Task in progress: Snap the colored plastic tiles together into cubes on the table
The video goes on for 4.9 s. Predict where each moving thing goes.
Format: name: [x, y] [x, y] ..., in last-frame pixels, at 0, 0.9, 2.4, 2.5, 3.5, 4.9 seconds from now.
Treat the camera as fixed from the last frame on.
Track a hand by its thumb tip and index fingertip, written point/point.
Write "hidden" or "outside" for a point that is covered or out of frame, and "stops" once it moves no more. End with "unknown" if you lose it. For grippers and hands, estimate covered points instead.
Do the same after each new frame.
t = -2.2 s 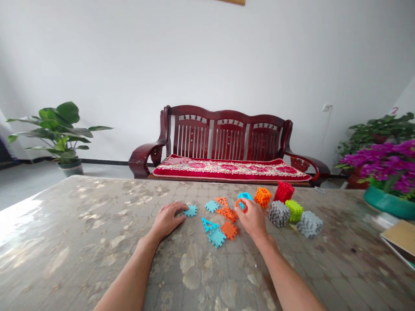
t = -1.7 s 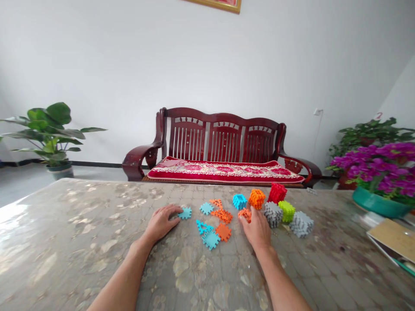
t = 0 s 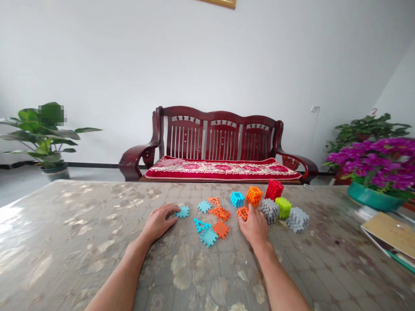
orange solid square tile: [224, 214] hidden [214, 217] [214, 217] [221, 213] [244, 211]
left hand: [175, 218]/[180, 211] [183, 224]/[183, 209] [187, 227]/[187, 212] stops
right hand: [243, 215]/[248, 207] [221, 223]/[218, 215] [218, 220]/[217, 215] [218, 219]/[217, 213] [233, 221]/[224, 212] [243, 213]/[253, 203]

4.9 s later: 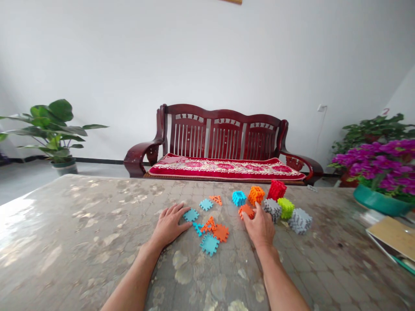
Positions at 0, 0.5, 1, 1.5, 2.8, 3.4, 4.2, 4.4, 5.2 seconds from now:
orange solid square tile: [221, 233] [221, 233] [221, 233] [221, 233] [221, 232] [221, 218] [244, 209] stops
right hand: [245, 212]/[254, 203] [244, 216]/[254, 204] [242, 215]/[253, 204] [243, 215]/[252, 204] [221, 241]/[218, 220] [225, 223]/[225, 208] [244, 213]/[253, 202] [245, 214]/[253, 202] [212, 227]/[207, 224]

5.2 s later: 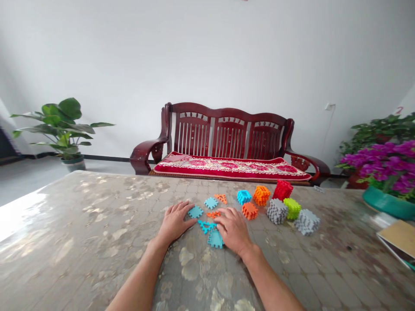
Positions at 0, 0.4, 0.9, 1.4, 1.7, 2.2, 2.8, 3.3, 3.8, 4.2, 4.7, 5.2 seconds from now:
bright blue triangular tile: [207, 226] [205, 225] [206, 225] [206, 229] [206, 228] [216, 220] [215, 223] [214, 221] [213, 222] [213, 224] [211, 221] [239, 194]
right hand: [217, 225]/[212, 222] [211, 225]/[208, 220] [207, 229]/[207, 224] [205, 234]/[207, 227] [206, 233]/[209, 226] [218, 220]/[218, 218] [221, 224]/[216, 217] [221, 224]/[215, 220] [219, 225]/[216, 225] [219, 225]/[218, 223] [220, 225]/[215, 222] [245, 200]/[244, 193]

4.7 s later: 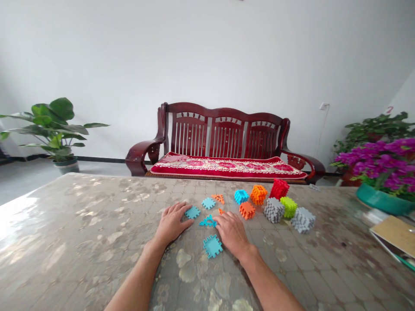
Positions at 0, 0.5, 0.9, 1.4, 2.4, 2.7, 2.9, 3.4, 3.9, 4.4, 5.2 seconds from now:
bright blue triangular tile: [209, 222] [236, 194] [241, 192] stops
pale blue square tile: [213, 246] [213, 246] [213, 246] [213, 246] [213, 246] [211, 244] [213, 225] [210, 223] [212, 216] [202, 218] [201, 220]
pale blue square tile: [193, 213] [193, 213] [193, 213] [193, 213] [193, 213] [193, 213] [195, 215] [197, 218] [198, 219] [197, 221] [201, 222]
left hand: [190, 220]/[191, 207] [189, 220]/[191, 207] [189, 220]/[191, 207] [190, 220]/[191, 207] [188, 220]/[190, 209] [188, 220]/[191, 209] [188, 220]/[192, 210] [191, 226]/[193, 211] [192, 226]/[193, 215] stops
right hand: [218, 226]/[212, 222] [243, 200]/[241, 193] [250, 195]/[249, 189] [251, 195]/[248, 190] [214, 242]/[208, 226] [217, 257]/[208, 236] [219, 229]/[215, 222] [217, 228]/[211, 215] [213, 222]/[211, 203] [203, 226]/[206, 205] [210, 218]/[208, 205]

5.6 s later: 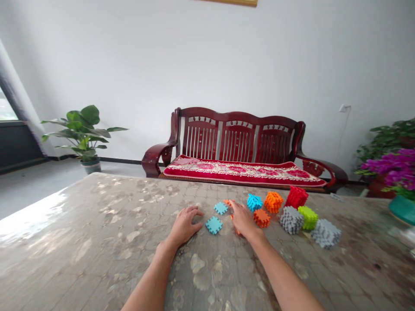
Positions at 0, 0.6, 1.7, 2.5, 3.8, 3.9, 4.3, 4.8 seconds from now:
orange triangular tile: [228, 203] [232, 211] [234, 218] [261, 214] stops
orange triangular tile: [235, 226] [235, 226] [235, 226] [235, 226] [236, 226] [237, 225] [249, 210] [261, 212]
right hand: [236, 214]/[227, 202] [241, 218]/[233, 209] [240, 217]/[234, 215] [269, 209]/[266, 207] [245, 232]/[239, 224] [245, 230]/[238, 225] [253, 218]/[250, 207] [269, 218]/[267, 206]

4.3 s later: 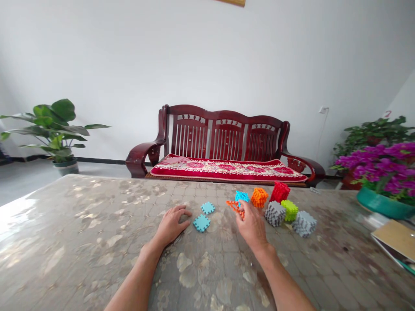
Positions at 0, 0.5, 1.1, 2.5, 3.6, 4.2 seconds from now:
pale blue square tile: [202, 223] [202, 223] [202, 223] [210, 206] [216, 206] [216, 205]
pale blue square tile: [202, 225] [202, 225] [202, 225] [210, 207] [216, 207] [216, 207]
pale blue square tile: [207, 207] [207, 207] [207, 207] [207, 207] [216, 209] [216, 208]
orange triangular tile: [235, 206] [247, 208] stops
right hand: [240, 214]/[238, 203] [254, 213]/[253, 201] [226, 221]/[225, 207] [211, 212]/[213, 198] [222, 212]/[209, 197] [222, 212]/[211, 197]

